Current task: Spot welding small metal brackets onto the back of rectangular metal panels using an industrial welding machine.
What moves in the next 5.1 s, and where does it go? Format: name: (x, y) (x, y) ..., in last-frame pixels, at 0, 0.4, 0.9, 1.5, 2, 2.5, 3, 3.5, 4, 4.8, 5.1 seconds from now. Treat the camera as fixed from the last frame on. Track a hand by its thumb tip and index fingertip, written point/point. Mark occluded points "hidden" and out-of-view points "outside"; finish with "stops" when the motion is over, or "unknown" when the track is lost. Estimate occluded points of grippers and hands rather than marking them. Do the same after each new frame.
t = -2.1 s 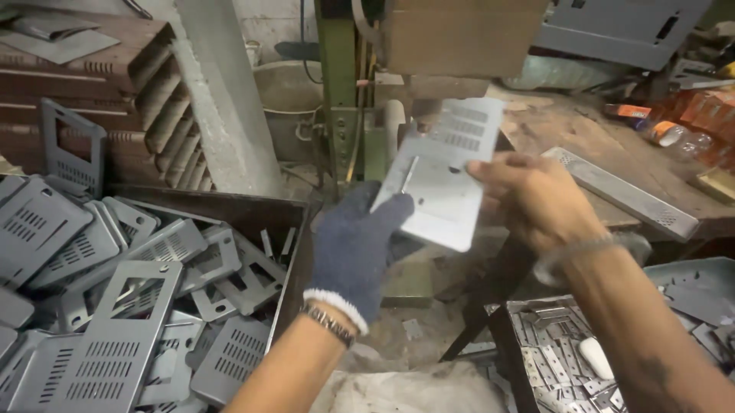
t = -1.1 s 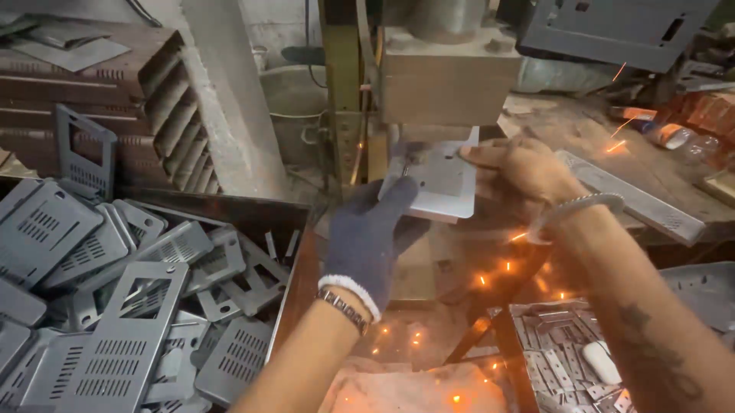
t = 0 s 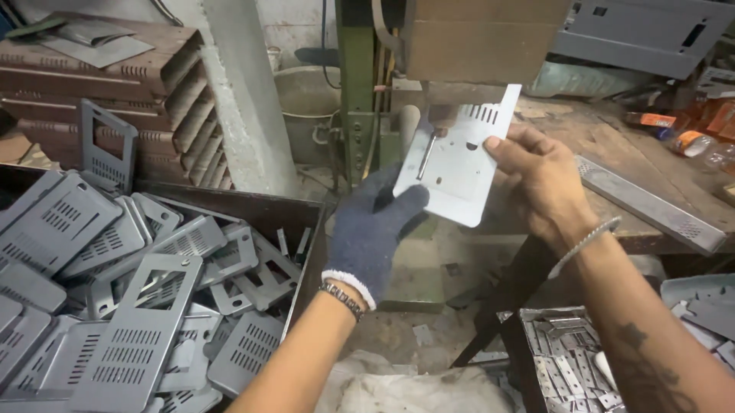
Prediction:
grey vented metal panel with hinged flap: (459, 149) (452, 153) (449, 155) (454, 143) (451, 149) (456, 152) (461, 140) (503, 203) (590, 310) outside outside
left hand: (419, 190)/(414, 165) (416, 181)/(420, 170) (414, 181)/(419, 171) (421, 186)/(419, 167) (416, 176)/(410, 164) (416, 179)/(406, 167) (417, 184)/(397, 163) (432, 248)/(418, 209) (525, 317)/(498, 295) (668, 367)/(653, 328) (652, 369)/(645, 331)
right hand: (493, 141)/(493, 136) (487, 142)/(481, 143) (485, 142)/(479, 142) (488, 139)/(485, 135) (483, 140)/(478, 141) (495, 136)/(484, 130) (496, 132)/(494, 122) (527, 227)/(528, 209) (598, 335)/(622, 324) outside outside

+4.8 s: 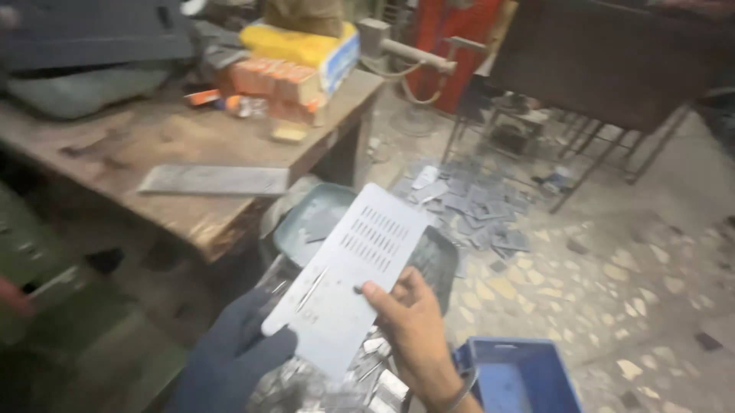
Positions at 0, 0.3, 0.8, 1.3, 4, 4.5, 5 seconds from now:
grey vented metal panel with hinged flap: (347, 281) (348, 286) (353, 286) (354, 308) (404, 336) (347, 342) (338, 340)
left hand: (287, 339)/(277, 301) (300, 327)/(290, 291) (305, 326)/(295, 291) (286, 371)/(282, 335) unknown
right hand: (370, 288)/(378, 276) (374, 287)/(381, 273) (382, 291)/(388, 273) (376, 316)/(383, 297) (427, 338)/(428, 331) (369, 333)/(374, 330) (368, 339)/(368, 328)

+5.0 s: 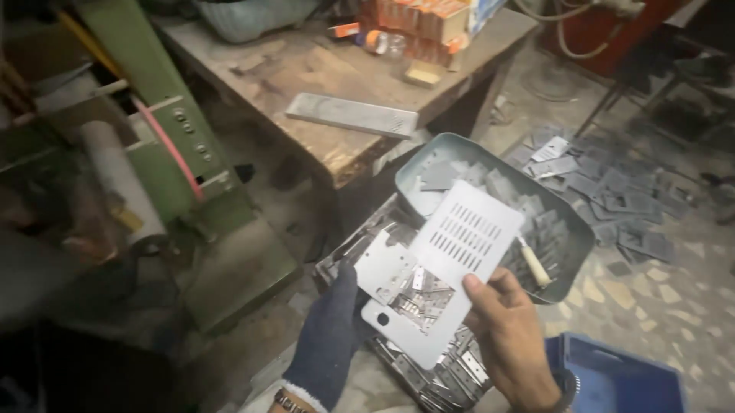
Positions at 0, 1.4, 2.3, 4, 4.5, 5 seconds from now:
grey vented metal panel with hinged flap: (443, 273) (437, 274) (429, 267) hidden hidden hidden
left hand: (345, 372)/(374, 356) (337, 275)/(376, 282) (383, 318)/(368, 288) outside outside outside
right hand: (473, 281)/(473, 271) (466, 278)/(466, 273) (442, 296)/(453, 271) (405, 300)/(409, 282) unknown

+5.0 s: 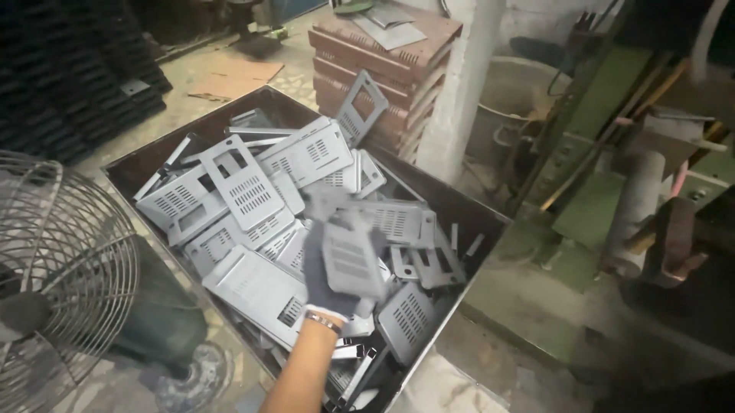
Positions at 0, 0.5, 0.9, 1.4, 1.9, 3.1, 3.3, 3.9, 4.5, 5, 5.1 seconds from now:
grey vented metal panel with square window: (347, 247) (589, 385) outside outside (630, 367) (613, 340) (616, 337) (627, 316) (665, 232) stops
small metal hinge bracket: hidden (601, 363) (634, 404) outside outside (657, 394) (659, 392) (678, 367) (719, 264) (711, 265) (712, 266)
left hand: (314, 227)/(338, 217) outside/(591, 302) outside/(598, 331) outside/(623, 342) outside (603, 374)/(610, 368) (603, 370)/(612, 363) (618, 349)/(623, 342) (662, 253)/(654, 248) stops
right hand: (621, 408)/(620, 395) (623, 410)/(609, 386) outside/(639, 397) outside outside outside outside outside/(715, 412) outside outside outside

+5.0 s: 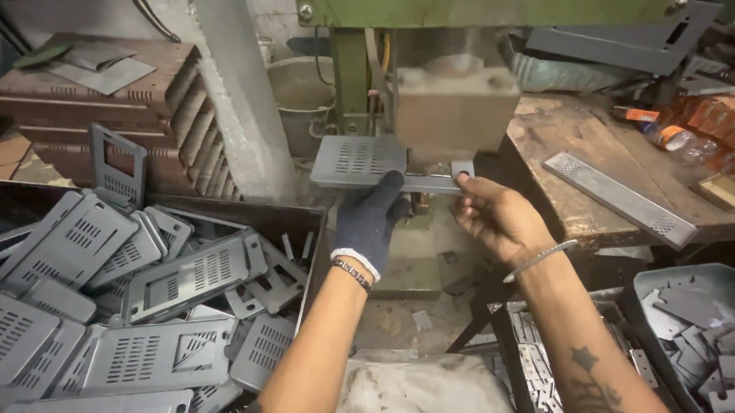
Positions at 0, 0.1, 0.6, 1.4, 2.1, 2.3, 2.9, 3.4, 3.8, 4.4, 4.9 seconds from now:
grey vented metal panel with square window: (393, 165) (393, 166) (394, 165) (405, 164) (393, 162) (392, 162) (393, 164) (380, 163) (384, 164) (352, 208) (443, 336)
small metal hinge bracket: (428, 173) (429, 174) (428, 173) (427, 175) (425, 177) (426, 176) (427, 178) (413, 175) (410, 221) (406, 291) (403, 349)
left hand: (395, 179)/(392, 174) (395, 178)/(393, 175) (362, 176)/(368, 177) (379, 172)/(387, 173) (366, 169)/(371, 181) (361, 170)/(363, 170) (361, 170)/(361, 172) (349, 171)/(351, 173) (349, 172)/(349, 178) (319, 207)/(322, 195) (434, 305)/(439, 301)
right hand: (466, 178)/(465, 183) (466, 178)/(464, 182) (465, 178)/(466, 181) (478, 181)/(475, 186) (465, 182)/(464, 185) (464, 182)/(463, 184) (468, 182)/(466, 185) (457, 179)/(457, 185) (459, 181)/(450, 183) (487, 285)/(470, 291) (483, 296)/(472, 289)

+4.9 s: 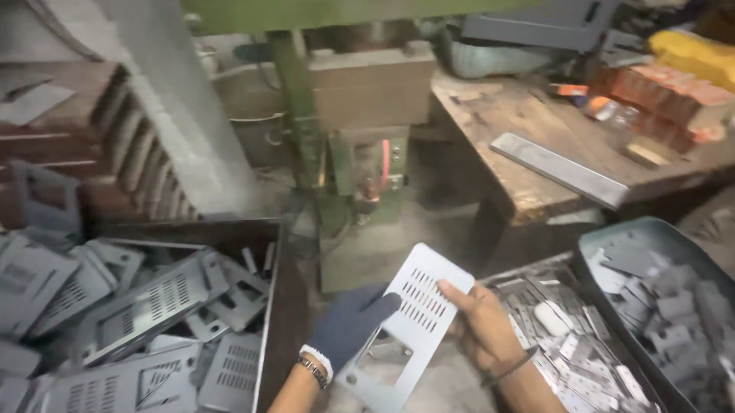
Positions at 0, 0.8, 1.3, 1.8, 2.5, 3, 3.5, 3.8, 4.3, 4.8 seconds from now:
grey vented metal panel with square window: (408, 329) (550, 327) hidden hidden (552, 368) (553, 361) (528, 330) (437, 291) (379, 286) (374, 288)
small metal hinge bracket: (370, 348) (507, 323) hidden hidden (521, 368) (522, 361) (495, 335) (404, 308) (346, 305) (343, 307)
small grey notched metal plate: hidden hidden hidden hidden (583, 383) (540, 377) (515, 353) (425, 319) (369, 318) (364, 320)
left hand: (394, 300)/(401, 295) (479, 333)/(491, 330) unknown
right hand: (443, 285)/(433, 279) (620, 287)/(593, 277) (669, 284)/(651, 284) (652, 343)/(649, 332) (606, 402)/(594, 380) (559, 405)/(546, 375) (538, 383)/(514, 352) (464, 330)/(449, 288) (398, 307)/(402, 295) (395, 306)/(395, 296)

